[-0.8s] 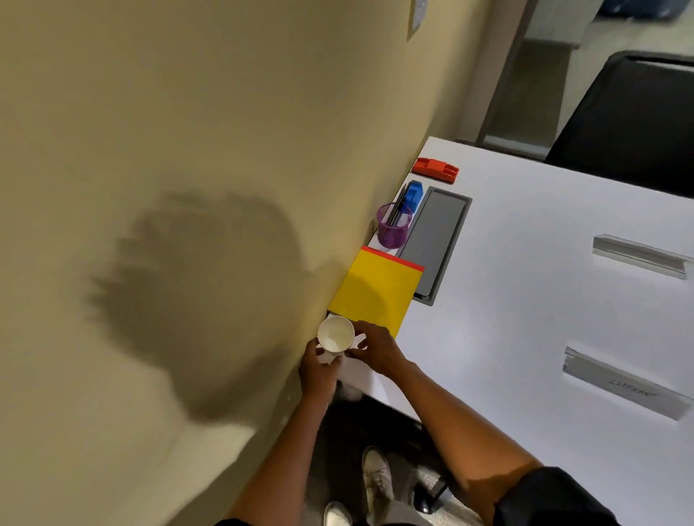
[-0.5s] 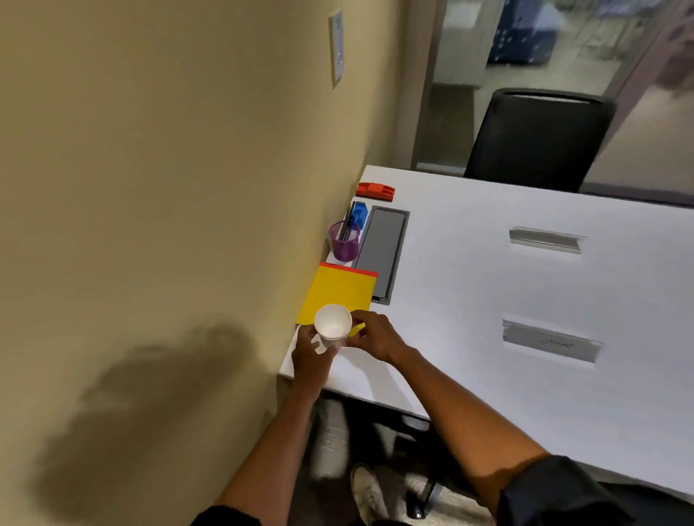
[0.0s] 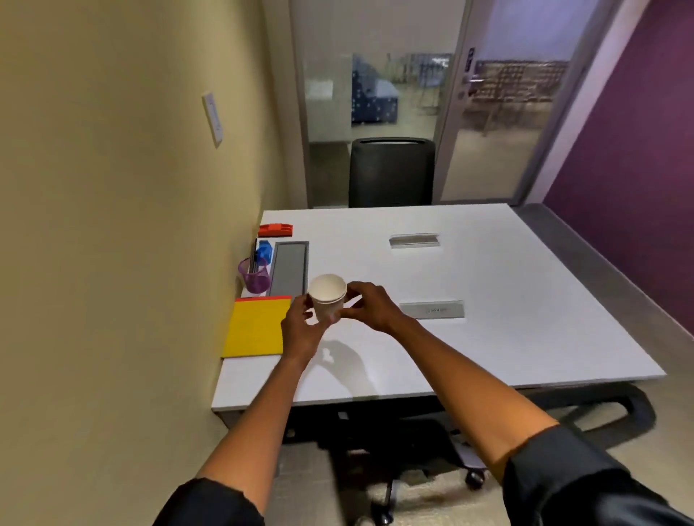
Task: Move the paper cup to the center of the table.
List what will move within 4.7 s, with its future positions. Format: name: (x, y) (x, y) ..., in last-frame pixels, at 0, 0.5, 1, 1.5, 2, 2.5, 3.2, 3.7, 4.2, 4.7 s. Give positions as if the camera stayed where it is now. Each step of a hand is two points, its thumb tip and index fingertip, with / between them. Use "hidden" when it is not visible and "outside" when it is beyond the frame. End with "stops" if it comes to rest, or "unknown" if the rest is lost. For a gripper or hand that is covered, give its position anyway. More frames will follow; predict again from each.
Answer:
white paper cup: (327, 292) (508, 264) outside outside outside outside (592, 210) (542, 240) (520, 249) (517, 256)
white paper cup: (327, 305) (502, 276) outside outside outside outside (591, 215) (541, 244) (519, 253) (518, 259)
left hand: (338, 315)/(316, 298) (516, 289)/(494, 268) outside outside outside outside (611, 206)/(591, 205) (560, 236)/(537, 239) (537, 245)/(520, 251) (528, 250)/(517, 253)
right hand: (335, 316)/(340, 295) (513, 289)/(518, 271) outside outside outside outside (610, 213)/(580, 203) (544, 229)/(536, 232) (514, 241)/(512, 243) (512, 249)/(508, 251)

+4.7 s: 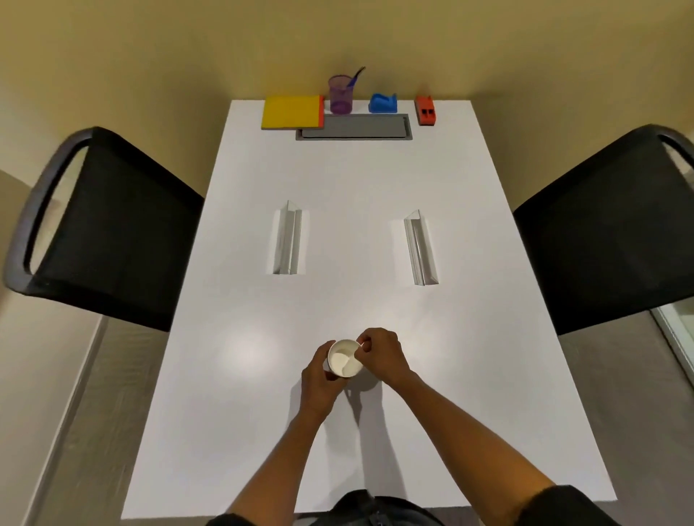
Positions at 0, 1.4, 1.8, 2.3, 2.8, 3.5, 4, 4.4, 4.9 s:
white paper cup: (346, 358) (420, 348) (418, 347) (437, 327) (448, 309) stops
white paper cup: (344, 361) hidden (345, 360) (345, 360) (345, 360) (345, 360) (345, 360) (340, 364) (303, 327)
left hand: (353, 378)/(340, 346) (393, 326)/(392, 304) (407, 360)/(399, 329) (437, 341)/(429, 325) (447, 317)/(441, 304) (370, 307)/(371, 285) (312, 374)/(316, 347) (337, 384)/(335, 361) (296, 345)/(293, 324)
right hand: (362, 354)/(359, 348) (445, 346)/(439, 345) (427, 369)/(434, 346) (444, 346)/(447, 326) (453, 324)/(458, 306) (422, 364)/(423, 350) (363, 387)/(367, 354) (343, 384)/(348, 360) (310, 347)/(312, 325)

